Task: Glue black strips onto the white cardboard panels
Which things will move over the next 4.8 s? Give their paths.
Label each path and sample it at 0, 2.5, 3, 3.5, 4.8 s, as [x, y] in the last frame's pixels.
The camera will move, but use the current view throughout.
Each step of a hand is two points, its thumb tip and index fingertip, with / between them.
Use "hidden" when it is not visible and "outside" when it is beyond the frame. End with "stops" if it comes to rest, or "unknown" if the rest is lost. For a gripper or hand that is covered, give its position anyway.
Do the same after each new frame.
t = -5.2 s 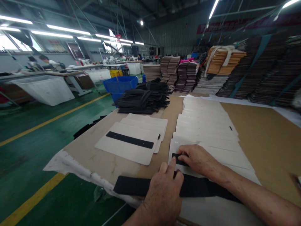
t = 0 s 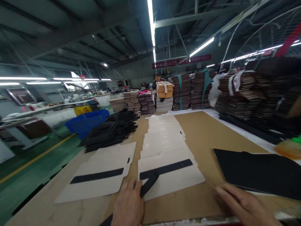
bunch of black strips: [146, 186] outside [148, 214] stops
black strip: hidden [202, 185] [152, 187] [153, 188] [171, 182]
left hand: [135, 199]/[140, 183] outside [141, 219]/[147, 203] [141, 221]/[147, 202] [132, 224]/[144, 200]

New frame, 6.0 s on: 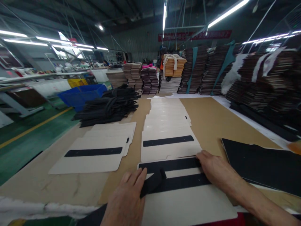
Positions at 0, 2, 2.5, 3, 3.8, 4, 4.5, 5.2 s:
bunch of black strips: [150, 184] hidden hidden hidden [7, 211] outside [80, 205] [157, 197]
white cardboard panel: [181, 193] [223, 179] hidden hidden hidden [218, 149] stops
black strip: [170, 165] [193, 149] hidden hidden hidden [229, 145] stops
white cardboard panel: [90, 155] [90, 155] [90, 155] [90, 155] [96, 157] [91, 164] [172, 179] [177, 183]
right hand: [204, 160]/[198, 163] [272, 163]/[263, 146] unknown

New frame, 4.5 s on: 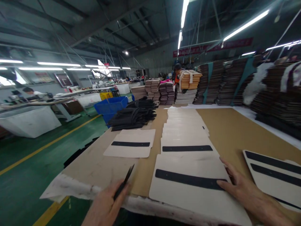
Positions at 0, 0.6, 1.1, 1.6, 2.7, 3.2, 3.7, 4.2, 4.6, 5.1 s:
bunch of black strips: [121, 186] [182, 190] [180, 194] [166, 189] [170, 181] [171, 180] [136, 186] [166, 182] [167, 182] [167, 177]
black strip: hidden hidden [192, 193] [211, 169] [171, 163] [171, 163] [193, 166] [189, 164] stops
left hand: [126, 186]/[129, 183] [189, 197]/outside [192, 200]/[197, 223] [159, 191]/[163, 190] [162, 183]/[166, 175] [163, 183]/[166, 176] [158, 183]/[166, 174] [154, 184]/[164, 172] [154, 185]/[164, 173] [154, 180]/[164, 168]
right hand: [218, 177]/[218, 158] [193, 196]/[185, 178] [191, 201]/[182, 201] [193, 155]/[193, 155] [168, 161]/[165, 161] [169, 161]/[165, 160] [214, 171]/[209, 167] [219, 166]/[221, 166] [217, 164]/[218, 164] [218, 165]/[217, 163]

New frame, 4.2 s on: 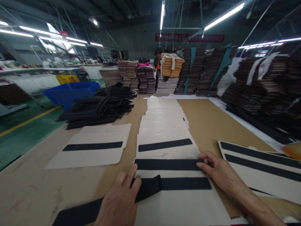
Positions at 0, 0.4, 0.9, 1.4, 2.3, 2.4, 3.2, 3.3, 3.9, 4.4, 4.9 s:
bunch of black strips: [141, 190] [143, 189] [143, 184] [147, 177] [143, 183] [143, 183] [140, 183] [140, 183] [186, 131] [183, 122] [183, 122]
white cardboard panel: [176, 193] [176, 193] [176, 193] [176, 193] [176, 193] [176, 193] [178, 192] [177, 192] [179, 191] [172, 185] [173, 186]
black strip: [168, 164] [167, 163] [167, 164] [164, 164] [170, 165] [169, 164] [170, 164] [170, 164] [157, 170] [153, 171] [153, 172]
left hand: [124, 199]/[139, 178] [125, 200]/[139, 178] [124, 195]/[139, 174] [135, 183]/[145, 163] [130, 188]/[141, 170] [130, 188]/[140, 170] [129, 189]/[140, 173] [128, 189]/[139, 174] [198, 161]/[190, 154] [191, 143]/[181, 142] [191, 144]/[180, 142]
right hand: [199, 163]/[200, 161] [197, 161]/[197, 159] [197, 161]/[196, 159] [194, 173]/[171, 161] [213, 175]/[202, 164] [209, 172]/[202, 162] [208, 163]/[211, 168] [208, 163]/[209, 168] [199, 151]/[194, 148] [201, 145]/[195, 144] [198, 144]/[201, 151]

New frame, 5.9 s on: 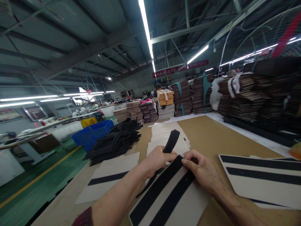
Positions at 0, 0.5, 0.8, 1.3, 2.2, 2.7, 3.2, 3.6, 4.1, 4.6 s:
bunch of black strips: [170, 143] [173, 142] [174, 141] [173, 141] [177, 150] [163, 158] [166, 118] [214, 107] [209, 114] outside
white cardboard panel: [170, 196] [173, 200] [173, 199] [174, 199] [172, 201] [196, 191] [224, 140] [279, 138] outside outside
black strip: [156, 187] [159, 192] [159, 191] [159, 192] [156, 193] [183, 166] [210, 120] [258, 115] [270, 119] outside
left hand: [179, 156]/[175, 159] [180, 155]/[175, 158] [180, 155]/[176, 158] [180, 155]/[176, 158] [182, 166]/[174, 166] [164, 181]/[157, 174] [176, 134]/[171, 135] [217, 124]/[214, 124] [216, 127]/[210, 126] outside/[287, 106]
right hand: [183, 160]/[188, 165] [183, 161]/[188, 166] [184, 161]/[188, 165] [184, 161]/[189, 165] [179, 159]/[180, 163] [207, 144]/[210, 152] [263, 103]/[261, 106] outside outside outside

